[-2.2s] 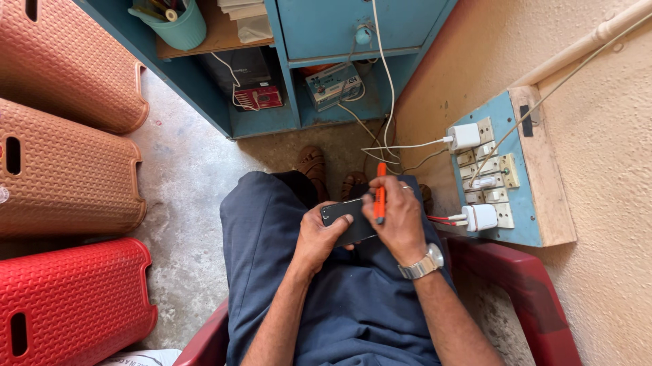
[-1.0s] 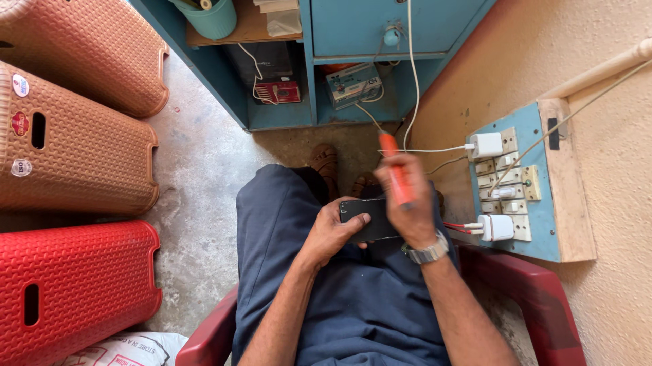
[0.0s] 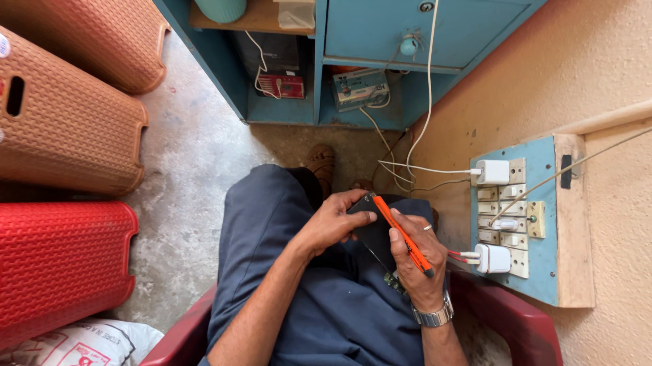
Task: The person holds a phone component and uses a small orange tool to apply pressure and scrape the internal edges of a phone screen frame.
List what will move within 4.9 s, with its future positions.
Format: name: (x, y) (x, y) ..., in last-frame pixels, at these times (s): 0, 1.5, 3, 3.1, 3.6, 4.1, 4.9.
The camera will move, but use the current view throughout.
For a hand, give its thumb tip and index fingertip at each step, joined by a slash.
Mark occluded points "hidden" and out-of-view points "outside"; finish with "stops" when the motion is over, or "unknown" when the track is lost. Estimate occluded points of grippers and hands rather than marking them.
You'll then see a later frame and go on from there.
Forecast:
black phone screen frame: (377, 234) (379, 250) stops
left hand: (373, 216)/(377, 205) (382, 218)/(384, 205) (382, 219)/(385, 203) (382, 219)/(383, 203) (382, 228)/(382, 202) stops

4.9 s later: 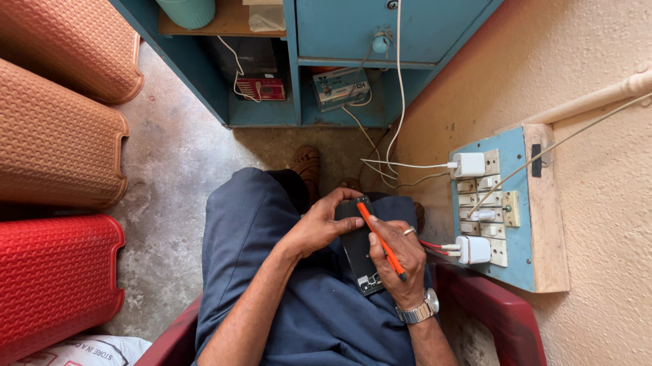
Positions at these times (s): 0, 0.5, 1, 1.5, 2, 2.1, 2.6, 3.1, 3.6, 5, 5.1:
black phone screen frame: (361, 246) (359, 245) (357, 238) (354, 211) (356, 232) (363, 234) (366, 242) stops
orange scraping tool: (382, 241) (385, 236) (381, 229) (368, 204) (385, 223) (389, 224) (392, 236) stops
left hand: (363, 224)/(363, 198) (366, 217)/(364, 195) (355, 186)/(355, 184) (353, 173)/(356, 169) (358, 182)/(359, 171) (368, 196)/(366, 171) (366, 213)/(367, 190) (366, 213)/(366, 194) (362, 208)/(364, 192) (366, 205)/(361, 186) (365, 209)/(364, 192)
right hand: (372, 235)/(373, 215) (378, 231)/(380, 213) (368, 220)/(374, 200) (363, 186)/(369, 168) (375, 198)/(380, 177) (380, 214)/(384, 193) (385, 228)/(388, 214) (378, 232)/(380, 214) (379, 228)/(382, 212) (378, 224)/(382, 205) (381, 227)/(385, 210)

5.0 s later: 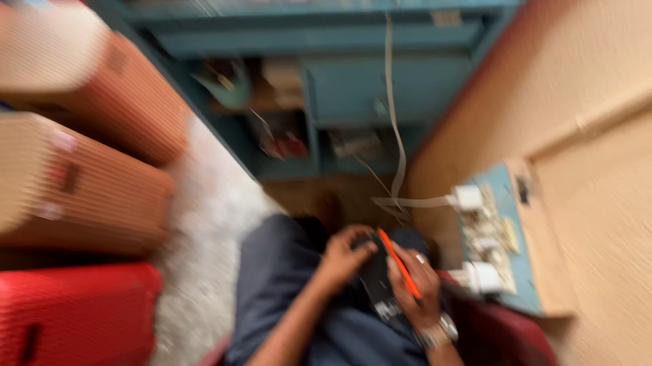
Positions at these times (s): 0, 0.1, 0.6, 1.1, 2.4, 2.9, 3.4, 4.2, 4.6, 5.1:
black phone screen frame: (377, 277) (378, 279) (381, 281) (380, 283) (380, 281) (371, 271) (371, 273) (372, 273) (371, 270) (363, 237)
orange scraping tool: (399, 264) (400, 268) (401, 273) (397, 275) (402, 274) (389, 272) (386, 274) (389, 274) (389, 274) (380, 237)
left hand: (378, 242)/(373, 226) (378, 247)/(376, 232) (379, 250)/(380, 237) (376, 257)/(379, 237) (377, 256)/(381, 236) (372, 255)/(370, 235) (371, 256)/(369, 237) (371, 256)/(369, 237) (373, 256)/(370, 235) (380, 229)/(377, 201)
right hand: (389, 258)/(392, 241) (392, 261)/(395, 245) (392, 268)/(393, 251) (386, 271)/(387, 251) (395, 268)/(397, 251) (383, 266)/(386, 247) (378, 268)/(380, 251) (383, 269)/(387, 252) (382, 267)/(387, 248) (373, 221)/(378, 203)

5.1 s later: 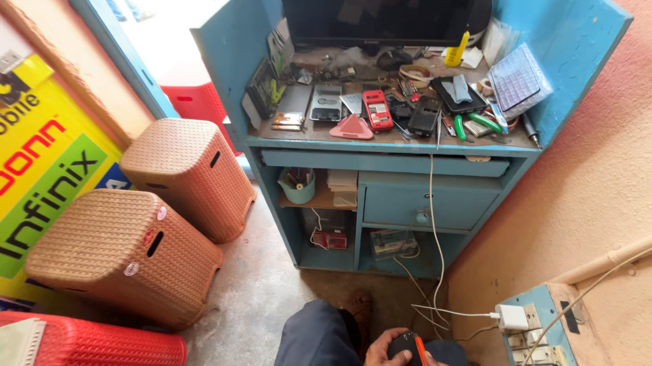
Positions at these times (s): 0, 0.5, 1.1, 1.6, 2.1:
black phone screen frame: (403, 350) (399, 349) outside stops
orange scraping tool: (422, 353) (424, 345) outside outside outside
left hand: (422, 343)/(419, 312) (414, 332)/(403, 300) outside/(396, 354) outside/(406, 357) outside/(406, 358)
right hand: (414, 333)/(421, 314) (419, 327)/(427, 305) outside outside outside

